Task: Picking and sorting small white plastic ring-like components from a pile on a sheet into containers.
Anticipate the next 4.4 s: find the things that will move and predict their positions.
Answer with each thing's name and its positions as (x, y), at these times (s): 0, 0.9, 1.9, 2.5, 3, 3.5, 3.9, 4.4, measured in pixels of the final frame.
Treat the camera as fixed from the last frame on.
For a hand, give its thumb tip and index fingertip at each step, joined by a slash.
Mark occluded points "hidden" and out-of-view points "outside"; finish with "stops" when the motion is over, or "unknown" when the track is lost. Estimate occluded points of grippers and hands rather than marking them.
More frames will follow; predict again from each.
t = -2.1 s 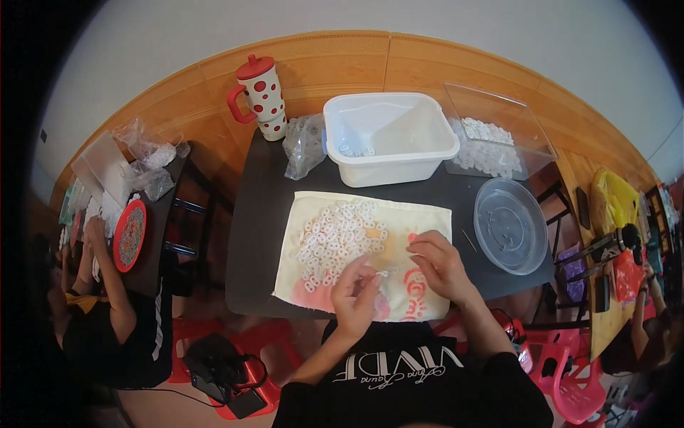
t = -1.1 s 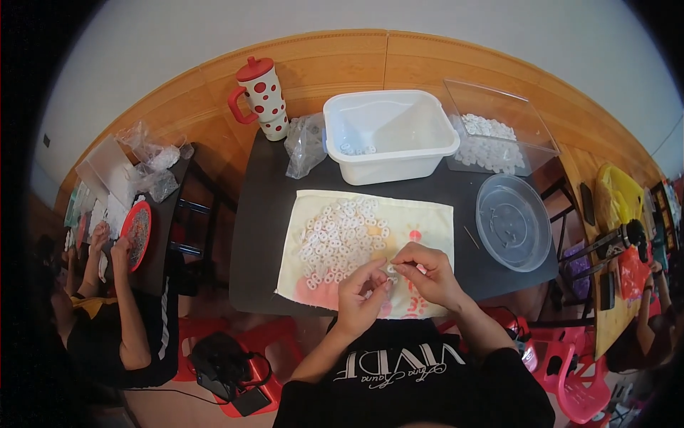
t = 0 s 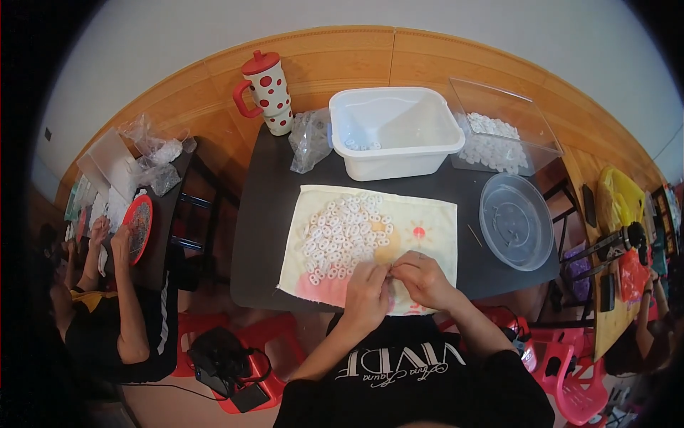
small white plastic component: (389, 275) (386, 276) (504, 107) hidden hidden hidden hidden hidden
left hand: (383, 280)/(389, 265) (380, 286)/(386, 278) (381, 287)/(387, 272) (378, 287)/(385, 273) (358, 278)/(359, 270) (354, 276)/(355, 270) (382, 279)/(385, 267) (395, 280)/(397, 266)
right hand: (401, 277)/(394, 274) (397, 288)/(392, 282) (526, 132)/(525, 130) (421, 284)/(417, 275) (403, 253)/(399, 247) (418, 265)/(415, 258) (404, 271)/(408, 266) (481, 242)/(482, 233)

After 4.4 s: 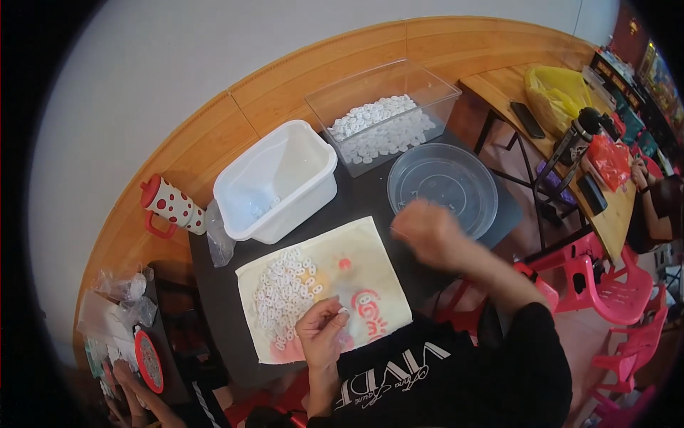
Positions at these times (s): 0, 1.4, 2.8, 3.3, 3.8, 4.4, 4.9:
right hand: (406, 241)/(399, 233) (344, 303)/(340, 304) (379, 298)/(370, 295) (375, 283)/(368, 275) (378, 284)/(375, 280) (348, 298)/(344, 297) (347, 300)/(342, 299)

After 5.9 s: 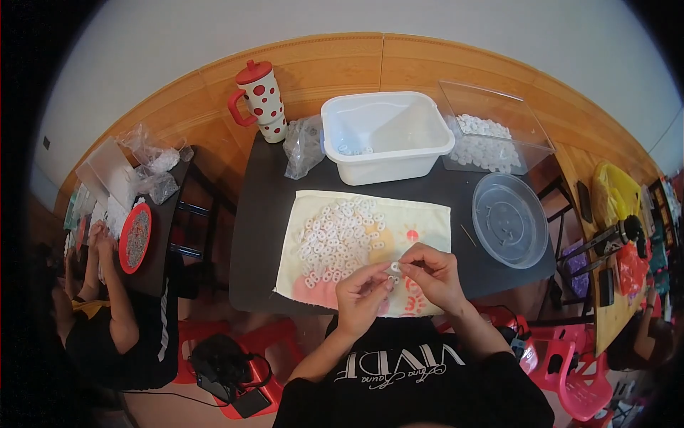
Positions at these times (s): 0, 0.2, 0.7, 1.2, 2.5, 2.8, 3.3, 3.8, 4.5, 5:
white plastic tub: (387, 137) (387, 137) (387, 137) (387, 137) (387, 137) (387, 137) (387, 137) (387, 137) (387, 137) (393, 151)
left hand: (389, 284)/(387, 263) (389, 284)/(387, 262) (389, 281)/(388, 263) (384, 279)/(390, 266) (380, 286)/(386, 282) (381, 284)/(386, 277) (373, 278)/(378, 267) (341, 272)/(337, 259) stops
right hand: (402, 270)/(401, 266) (400, 273)/(399, 270) (399, 277)/(397, 271) (407, 277)/(398, 272) (402, 291)/(394, 284) (400, 290)/(394, 285) (494, 139)/(494, 139) (383, 259)/(377, 255) (409, 241)/(399, 226) (417, 207)/(415, 199)

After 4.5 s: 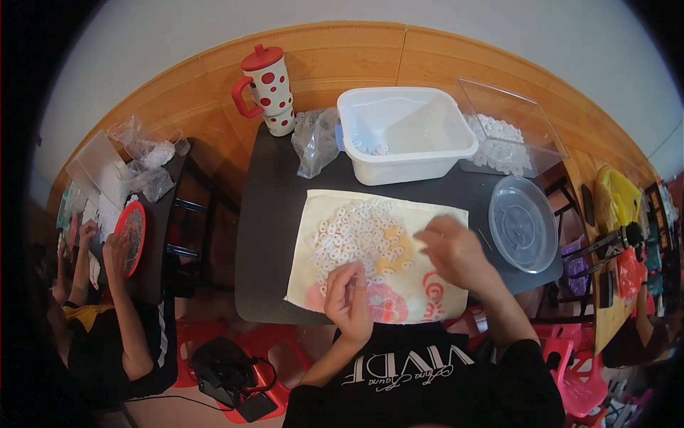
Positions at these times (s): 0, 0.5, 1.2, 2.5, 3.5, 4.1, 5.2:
white plastic tub: (406, 134) (411, 151) (410, 162) (411, 147) (405, 142) stops
handful of white plastic rings: hidden (416, 174) (424, 175) (424, 233) (418, 253) stops
left hand: (361, 279)/(356, 265) (358, 280)/(356, 265) (350, 193)/(333, 145) (347, 167)/(347, 137) (399, 280)/(406, 271) (413, 289)/(418, 282) (402, 273)/(402, 270)
right hand: (429, 247)/(420, 232) (437, 211)/(435, 203) (424, 176)/(429, 163) (422, 238)/(417, 229) (433, 263)/(425, 253) (480, 268)/(478, 261) (500, 235)/(498, 231)

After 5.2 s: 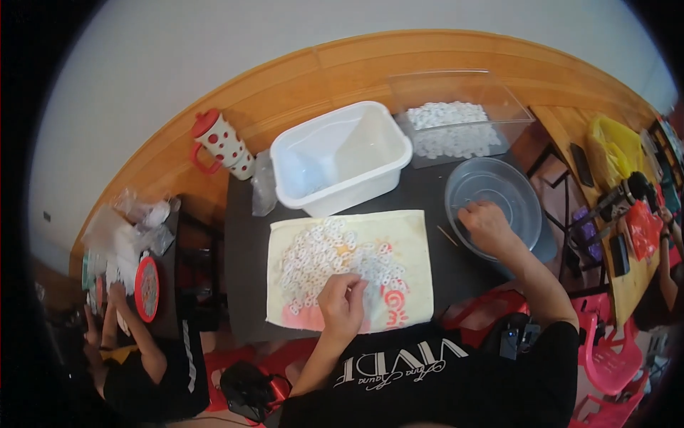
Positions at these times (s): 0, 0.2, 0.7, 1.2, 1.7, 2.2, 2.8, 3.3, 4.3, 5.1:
left hand: (361, 284)/(359, 281) (363, 283)/(363, 275) (371, 289)/(372, 272) (371, 296)/(366, 272) (374, 298)/(368, 274) (375, 295)/(369, 276) (372, 294)/(370, 281) (373, 294)/(371, 281) (376, 297)/(373, 281) (380, 301)/(378, 281)
right hand: (471, 224)/(467, 221) (476, 219)/(470, 216) (393, 282)/(391, 281) (382, 286)/(379, 286) (381, 291)/(379, 287) (399, 272)/(396, 269) (405, 291)/(402, 281) (408, 296)/(405, 293) (407, 289)/(404, 286) (390, 289)/(387, 287)

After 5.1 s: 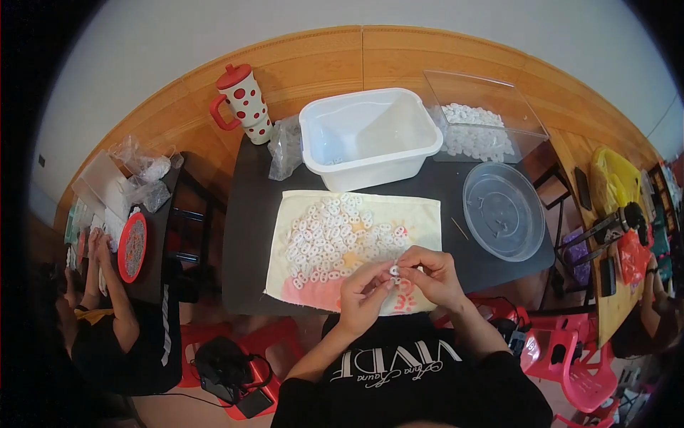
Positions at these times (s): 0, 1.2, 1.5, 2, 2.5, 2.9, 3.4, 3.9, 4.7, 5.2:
left hand: (390, 284)/(392, 263) (388, 283)/(392, 272) (389, 284)/(391, 276) (384, 290)/(390, 283) (381, 293)/(389, 287) (382, 293)/(388, 287) (391, 287)/(393, 271) (397, 292)/(398, 270) (399, 289)/(394, 269) (394, 290)/(392, 269)
right hand: (402, 273)/(400, 270) (405, 281)/(400, 276) (406, 282)/(400, 278) (403, 293)/(401, 288) (404, 297)/(399, 292) (404, 296)/(398, 291) (401, 280)/(399, 276) (401, 280)/(398, 275) (402, 275)/(398, 274) (399, 282)/(397, 276)

